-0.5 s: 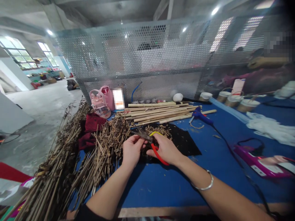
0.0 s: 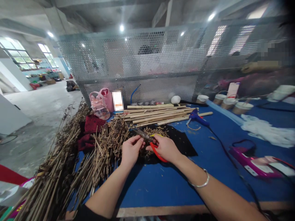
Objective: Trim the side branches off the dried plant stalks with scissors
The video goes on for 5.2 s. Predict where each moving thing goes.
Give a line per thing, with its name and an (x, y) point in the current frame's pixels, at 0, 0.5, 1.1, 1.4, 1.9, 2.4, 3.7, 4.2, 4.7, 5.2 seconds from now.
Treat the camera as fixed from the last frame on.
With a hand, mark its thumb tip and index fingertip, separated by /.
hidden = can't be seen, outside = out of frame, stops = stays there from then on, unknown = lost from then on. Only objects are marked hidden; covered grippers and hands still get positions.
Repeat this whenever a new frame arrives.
scissors with red and yellow handles: (151, 141) (150, 141) (149, 143) (149, 142) (149, 143) (149, 142) (150, 140) (160, 130) stops
left hand: (144, 139)/(144, 136) (144, 139)/(145, 139) (143, 139)/(144, 140) (141, 138)/(143, 139) (140, 139)/(143, 140) (139, 138)/(141, 138) (139, 139)/(140, 141) (124, 136)/(125, 131) (128, 130)/(129, 129) (135, 126)/(134, 127)
right hand: (148, 146)/(154, 145) (147, 148)/(150, 143) (146, 148)/(150, 146) (146, 150)/(149, 142) (145, 149)/(150, 145) (145, 151)/(149, 143) (146, 145)/(152, 143) (156, 132)/(160, 134) stops

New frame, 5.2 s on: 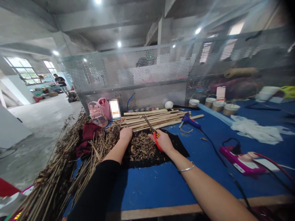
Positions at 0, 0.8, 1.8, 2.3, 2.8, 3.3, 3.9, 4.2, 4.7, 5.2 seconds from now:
scissors with red and yellow handles: (154, 133) (153, 133) (151, 135) (147, 138) (153, 134) (152, 135) (153, 134) (149, 135) (157, 132) (156, 133)
thin dried plant sprig: hidden hidden (114, 150) (122, 141) (140, 139) (144, 146) (137, 140) (134, 137) (119, 134) hidden
left hand: (131, 131)/(130, 132) (127, 127)/(129, 124) (117, 154)/(113, 147) (123, 143)/(124, 140) (141, 140)/(142, 142) (146, 149)/(148, 152) (135, 141)/(139, 140) (133, 138)/(136, 139) (118, 134)/(120, 134) (126, 144)/(128, 140)
right hand: (150, 135)/(154, 137) (150, 136)/(154, 138) (148, 139)/(152, 140) (143, 145)/(148, 141) (146, 137)/(148, 139) (144, 141)/(147, 140) (142, 141)/(146, 140) (140, 142)/(144, 140) (145, 137)/(151, 136) (146, 138)/(151, 136)

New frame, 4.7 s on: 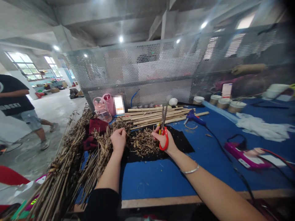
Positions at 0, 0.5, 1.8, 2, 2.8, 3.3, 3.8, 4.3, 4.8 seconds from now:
scissors with red and yellow handles: (163, 128) (163, 129) (167, 126) (166, 125) (161, 129) (153, 134) stops
branched dried plant stalk: hidden hidden (96, 132) (103, 144) (151, 137) (145, 136) stops
left hand: (124, 130)/(126, 129) (132, 139)/(133, 135) (97, 134)/(93, 135) (104, 144)/(102, 143) (157, 141)/(154, 135) (149, 137)/(146, 132) (149, 139)/(149, 136) (147, 138)/(145, 132) (147, 138)/(147, 136)
right hand: (152, 132)/(157, 132) (153, 133)/(158, 131) (157, 130)/(161, 129) (157, 130)/(161, 130) (152, 136)/(155, 134) (149, 143)/(153, 137) (148, 146)/(152, 138) (148, 141)/(155, 139) (146, 145)/(153, 137)

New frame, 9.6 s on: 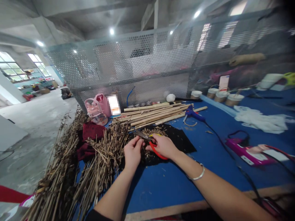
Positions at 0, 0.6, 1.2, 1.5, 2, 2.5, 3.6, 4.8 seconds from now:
left hand: (143, 140)/(142, 136) (143, 141)/(145, 139) (146, 142)/(148, 143) (146, 142)/(147, 141) (145, 142)/(147, 143) (144, 141)/(145, 139) (145, 141)/(145, 141) (143, 140)/(143, 139)

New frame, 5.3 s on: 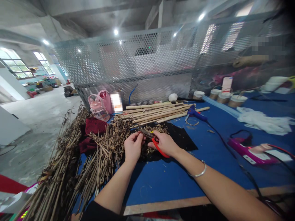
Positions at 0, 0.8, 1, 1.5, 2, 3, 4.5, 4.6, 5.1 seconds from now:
scissors with red and yellow handles: (152, 138) (152, 137) (151, 137) (152, 136) (151, 137) (150, 136) (154, 138) (155, 134) (157, 132)
left hand: (143, 134)/(144, 133) (143, 133)/(143, 133) (143, 133)/(143, 133) (144, 134)/(145, 137) (144, 134)/(144, 137) (143, 135)/(145, 138) (142, 136)/(144, 139) (145, 139)/(143, 135) (107, 141)/(102, 151)
right hand: (149, 144)/(153, 140) (148, 143)/(154, 141) (148, 146)/(153, 140) (148, 144)/(152, 140) (147, 145)/(151, 140) (147, 147)/(152, 140) (149, 144)/(155, 141) (151, 140)/(156, 138) (152, 137)/(158, 137)

